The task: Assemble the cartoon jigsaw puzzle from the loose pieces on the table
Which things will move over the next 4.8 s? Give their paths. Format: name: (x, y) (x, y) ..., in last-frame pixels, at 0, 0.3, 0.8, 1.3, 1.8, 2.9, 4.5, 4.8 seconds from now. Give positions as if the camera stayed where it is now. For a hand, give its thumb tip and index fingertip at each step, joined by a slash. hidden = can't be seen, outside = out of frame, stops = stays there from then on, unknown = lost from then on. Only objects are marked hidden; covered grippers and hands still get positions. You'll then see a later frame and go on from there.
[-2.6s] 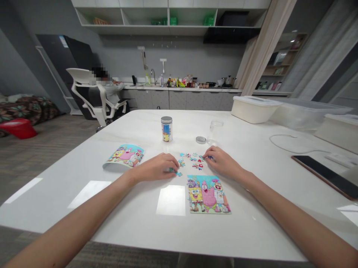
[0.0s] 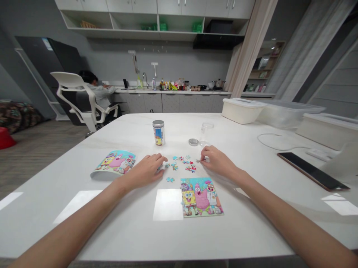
teal and yellow puzzle piece: (175, 167) (175, 167) (175, 167) (175, 167) (175, 170) (179, 192) (172, 196) (172, 196)
left hand: (163, 169)/(166, 165) (164, 168)/(166, 165) (169, 170)/(170, 169) (172, 173)/(175, 167) (175, 173)/(175, 170) (178, 191)/(180, 192) (176, 198)/(176, 199) (176, 198)/(175, 199)
right hand: (203, 160)/(202, 164) (202, 160)/(200, 164) (197, 166)/(190, 166) stops

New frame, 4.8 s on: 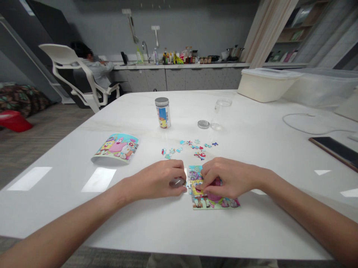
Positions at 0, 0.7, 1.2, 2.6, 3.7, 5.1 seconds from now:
teal and yellow puzzle piece: (179, 182) (186, 186) (187, 184) stops
turquoise patterned edge puzzle piece: (172, 151) (172, 151) (172, 151) (172, 151) (170, 150) (190, 201)
left hand: (183, 187)/(183, 187) (184, 188)/(190, 188) (182, 187)/(192, 182) (183, 185)/(197, 183) (172, 150)/(169, 147) (192, 198)/(195, 203)

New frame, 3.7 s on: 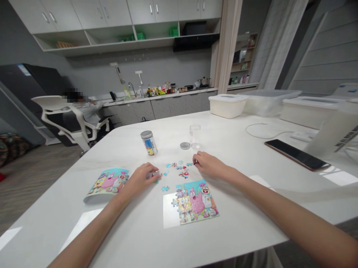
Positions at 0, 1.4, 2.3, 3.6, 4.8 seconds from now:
cartoon reference picture sheet: (107, 183) (107, 183) (107, 183) (102, 191) (147, 198)
turquoise patterned edge puzzle piece: (158, 175) (177, 219) (180, 220) (177, 222) (177, 222)
left hand: (160, 174)/(158, 172) (179, 216)/(182, 220) (171, 233)/(173, 227) (137, 193)/(138, 197) (169, 179)/(164, 183)
right hand: (198, 163)/(195, 165) (193, 221)/(201, 209) (193, 221)/(200, 208) (184, 205)/(197, 205) (169, 178)/(170, 167)

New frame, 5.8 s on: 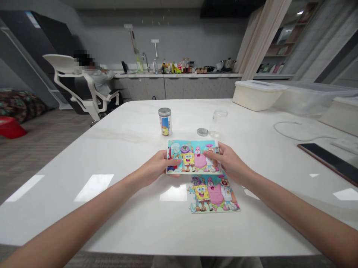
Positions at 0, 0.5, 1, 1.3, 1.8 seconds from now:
cartoon reference picture sheet: (193, 158) (192, 156) (192, 155) (192, 156) (187, 152)
left hand: (186, 163)/(188, 158) (184, 159)/(186, 158) (183, 151)/(183, 159) (183, 156)/(182, 156) (178, 153)/(171, 144)
right hand: (203, 153)/(208, 152) (202, 152)/(206, 151) (202, 152)/(206, 151) (201, 152)/(205, 152) (201, 151)/(202, 147)

